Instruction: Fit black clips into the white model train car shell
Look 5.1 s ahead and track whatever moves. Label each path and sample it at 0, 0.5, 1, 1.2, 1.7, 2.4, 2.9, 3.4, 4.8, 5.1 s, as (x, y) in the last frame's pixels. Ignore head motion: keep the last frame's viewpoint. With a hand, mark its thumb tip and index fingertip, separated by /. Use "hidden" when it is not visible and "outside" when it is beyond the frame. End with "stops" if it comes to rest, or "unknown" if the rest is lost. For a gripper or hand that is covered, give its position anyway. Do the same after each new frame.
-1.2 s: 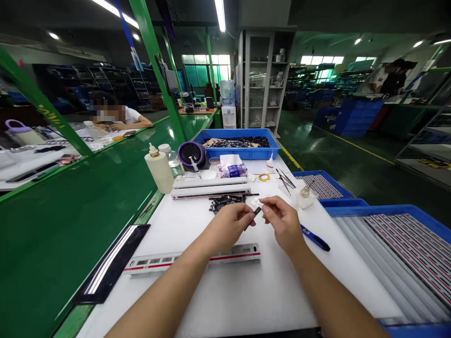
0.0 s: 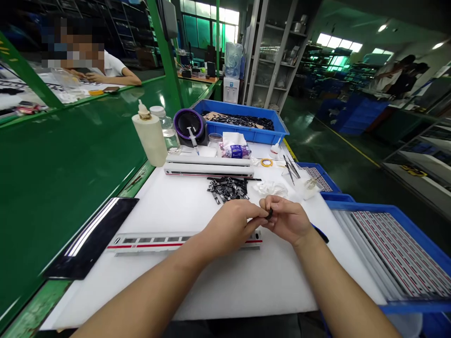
white model train car shell with red stripe: (185, 242) (185, 242) (185, 242) (185, 242) (185, 242) (185, 242) (185, 242) (185, 242) (171, 241) (170, 242)
short black plastic clip: (270, 214) (262, 210) (278, 197) (259, 218) hidden hidden (261, 217) stops
black plastic clip: hidden hidden hidden hidden (261, 207) (268, 205) (279, 209) (281, 213) (247, 226) (249, 225)
flat dark plastic clip: hidden hidden hidden hidden hidden (261, 209) (251, 205) hidden (199, 207) (199, 207)
left hand: (265, 219)/(269, 225) (265, 214)/(267, 221) (254, 192)/(254, 195) (252, 189)/(252, 183) (261, 196)/(256, 195) (262, 212)/(267, 219) (247, 203)/(251, 204) (203, 197)/(198, 203) (237, 231)/(245, 221) (240, 232)/(243, 233)
right hand: (271, 206)/(270, 210) (267, 213)/(265, 214) (281, 195)/(278, 202) (261, 211)/(260, 213) (258, 217)/(256, 206) (274, 200)/(271, 200) (287, 208)/(282, 210) (289, 210)/(284, 213) (252, 227)/(247, 231) (264, 212)/(263, 216)

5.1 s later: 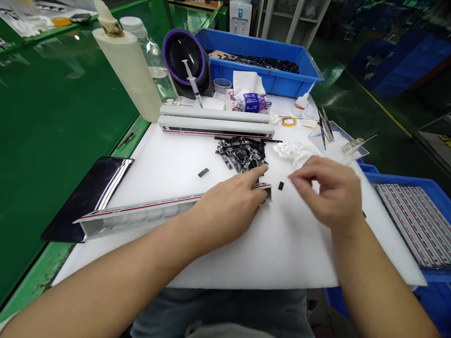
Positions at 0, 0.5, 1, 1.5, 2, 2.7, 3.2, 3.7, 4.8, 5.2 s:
small white glue bottle with long nozzle: (334, 155) (334, 155) (332, 156) (342, 152) (376, 152) (319, 180) stops
left hand: (257, 202)/(259, 202) (257, 204)/(261, 201) (262, 204)/(258, 205) stops
right hand: (292, 179)/(290, 185) (349, 151)/(380, 134) (329, 163)/(339, 150) (349, 158)/(354, 119) (402, 147)/(367, 154) (311, 176)/(293, 185) stops

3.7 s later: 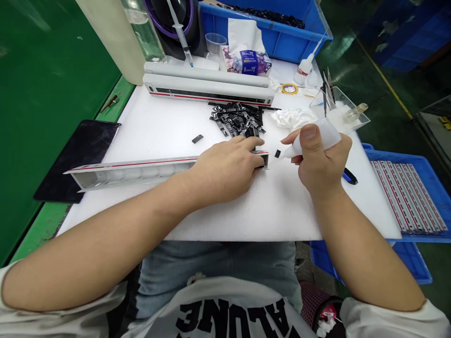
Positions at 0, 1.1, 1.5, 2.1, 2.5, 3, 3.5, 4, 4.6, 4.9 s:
small white glue bottle with long nozzle: (313, 139) (313, 137) (314, 137) (315, 137) (316, 136) (316, 136) (354, 102) (291, 133) (289, 138) (289, 138)
thin metal applicator rod: hidden hidden hidden hidden hidden hidden hidden hidden (359, 105) (368, 103)
left hand: (258, 170)/(260, 169) (259, 169)/(260, 168) (258, 168)/(258, 167) (258, 169)/(260, 167) (258, 168)/(260, 168) (258, 168)/(259, 167) (258, 167)/(259, 167) (258, 166)/(259, 167) (261, 162)/(263, 162) (263, 161)/(263, 162)
right hand: (304, 125)/(286, 145) (304, 124)/(285, 145) (304, 125)/(286, 145) (306, 123)/(286, 144) (306, 123)/(287, 145) (309, 121)/(290, 143) (351, 100)/(346, 87) (293, 138)/(293, 126) (384, 91)/(390, 91) (393, 82)/(387, 88)

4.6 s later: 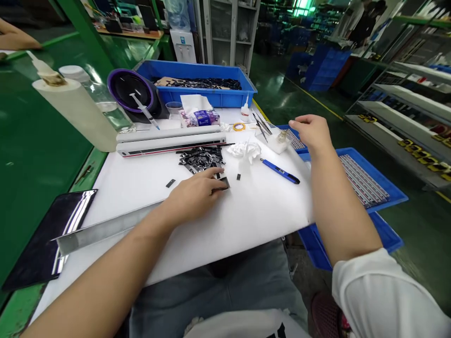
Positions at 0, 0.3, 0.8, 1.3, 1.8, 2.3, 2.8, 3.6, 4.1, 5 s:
white model train car shell with red stripe: (144, 216) (146, 214) (147, 217) (144, 219) (139, 223) (141, 222) (141, 220) (145, 211) (198, 219) (213, 216)
short black plastic clip: (238, 177) (238, 177) (238, 177) (238, 177) (238, 177) (238, 177) (238, 177) (237, 181) (277, 159) hidden
black plastic clip: (225, 184) (226, 184) (226, 188) (226, 188) (226, 188) (225, 189) (224, 187) hidden hidden (261, 203)
thin metal applicator rod: (285, 131) (290, 130) (258, 178) (241, 186) (276, 161) (293, 124) hidden hidden hidden hidden
left hand: (224, 190)/(228, 189) (225, 189)/(228, 189) (224, 195)/(227, 195) (222, 196)/(226, 197) (221, 195)/(225, 196) (217, 195)/(223, 199) (218, 193)/(226, 194) (221, 188)/(226, 186) (262, 213)/(264, 196) (143, 251)/(125, 220)
right hand: (290, 124)/(295, 122) (293, 118)/(292, 121) (283, 165)/(285, 170) (252, 177)/(256, 180) (297, 150)/(299, 155) (308, 107)/(307, 114) (244, 176)/(244, 176) (239, 183)/(236, 181) (280, 159)/(276, 159) (154, 244)/(143, 251)

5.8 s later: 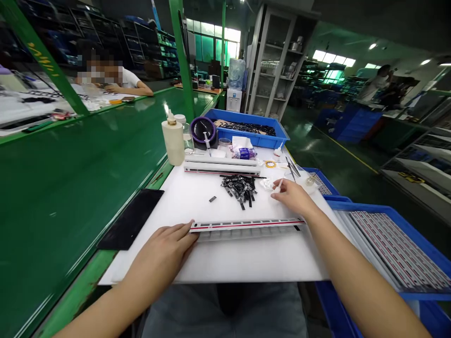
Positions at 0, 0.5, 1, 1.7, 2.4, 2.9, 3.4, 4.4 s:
white model train car shell with red stripe: (248, 228) (255, 224) (256, 225) (257, 227) stops
small white glue bottle with long nozzle: (276, 193) (238, 177) (244, 184) (225, 213) stops
left hand: (193, 241)/(198, 237) (212, 231)/(205, 231) (214, 231)/(205, 231) (215, 232)/(208, 228) (215, 231)/(208, 227) (215, 232)/(209, 227) (215, 232)/(206, 231) (215, 232)/(205, 232)
right hand: (273, 195)/(274, 187) (243, 168)/(239, 155) (244, 180)/(240, 185) (208, 210)/(216, 224) (206, 211)/(222, 227) (206, 210)/(223, 227) unknown

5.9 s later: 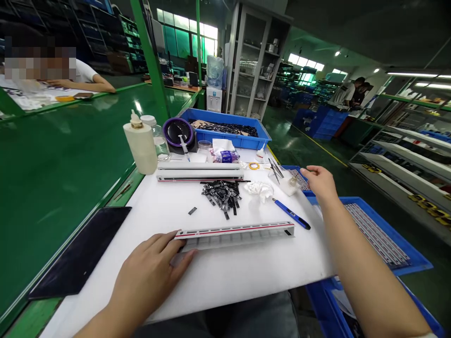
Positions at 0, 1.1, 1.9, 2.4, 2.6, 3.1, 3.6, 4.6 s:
black plastic clip: (288, 232) (282, 240) (283, 241) (286, 235) (286, 235) (286, 237) (286, 227) (283, 229)
thin metal applicator rod: hidden (193, 256) (189, 255) (306, 175) (303, 171) hidden hidden hidden
left hand: (191, 252)/(184, 243) (193, 253)/(184, 251) (192, 253)/(184, 252) (192, 251)/(184, 245) (192, 252)/(185, 243) (193, 251)/(184, 248) (173, 257)/(175, 250) (160, 249)/(162, 250)

